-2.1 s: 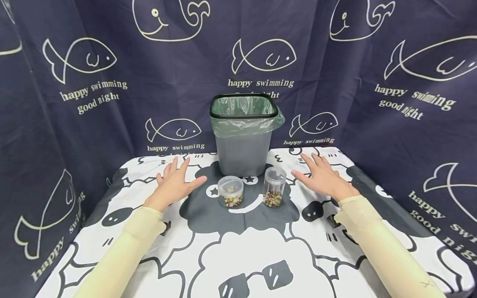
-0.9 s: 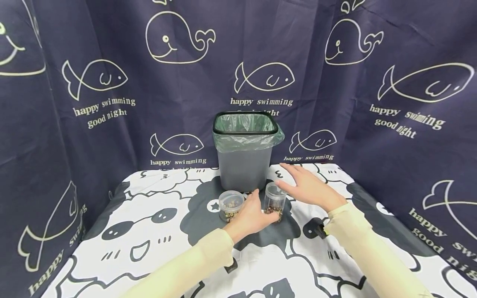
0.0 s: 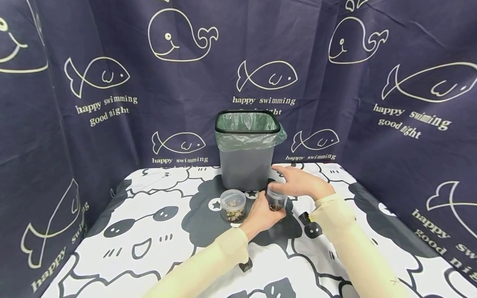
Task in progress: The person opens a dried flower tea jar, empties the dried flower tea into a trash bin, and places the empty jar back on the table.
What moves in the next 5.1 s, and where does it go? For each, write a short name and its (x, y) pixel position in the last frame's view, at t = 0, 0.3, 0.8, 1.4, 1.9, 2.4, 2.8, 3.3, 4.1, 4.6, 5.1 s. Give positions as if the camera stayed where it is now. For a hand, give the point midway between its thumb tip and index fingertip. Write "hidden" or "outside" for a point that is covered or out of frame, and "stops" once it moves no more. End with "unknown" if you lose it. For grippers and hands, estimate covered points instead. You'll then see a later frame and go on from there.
tall clear plastic jar of dried flower tea: (277, 201) (277, 201) (276, 199) (276, 194) (274, 188) (270, 185) (267, 182) (261, 176) (253, 174) (248, 172) (244, 170)
left hand: (279, 201) (280, 202) (281, 207) (279, 200) (278, 197) (273, 191) (270, 187) (265, 182) (252, 181) (247, 177) (241, 176)
right hand: (276, 176) (275, 177) (274, 185) (279, 180) (279, 175) (279, 170) (278, 167) (274, 164) (269, 164) (263, 164) (258, 162)

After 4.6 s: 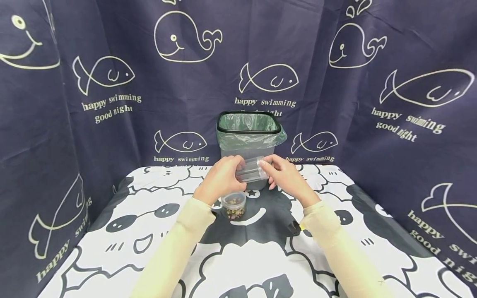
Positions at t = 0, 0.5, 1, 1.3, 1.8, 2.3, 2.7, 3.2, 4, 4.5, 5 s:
right hand: (264, 163) (260, 161) (259, 161) (260, 161) (258, 162) stops

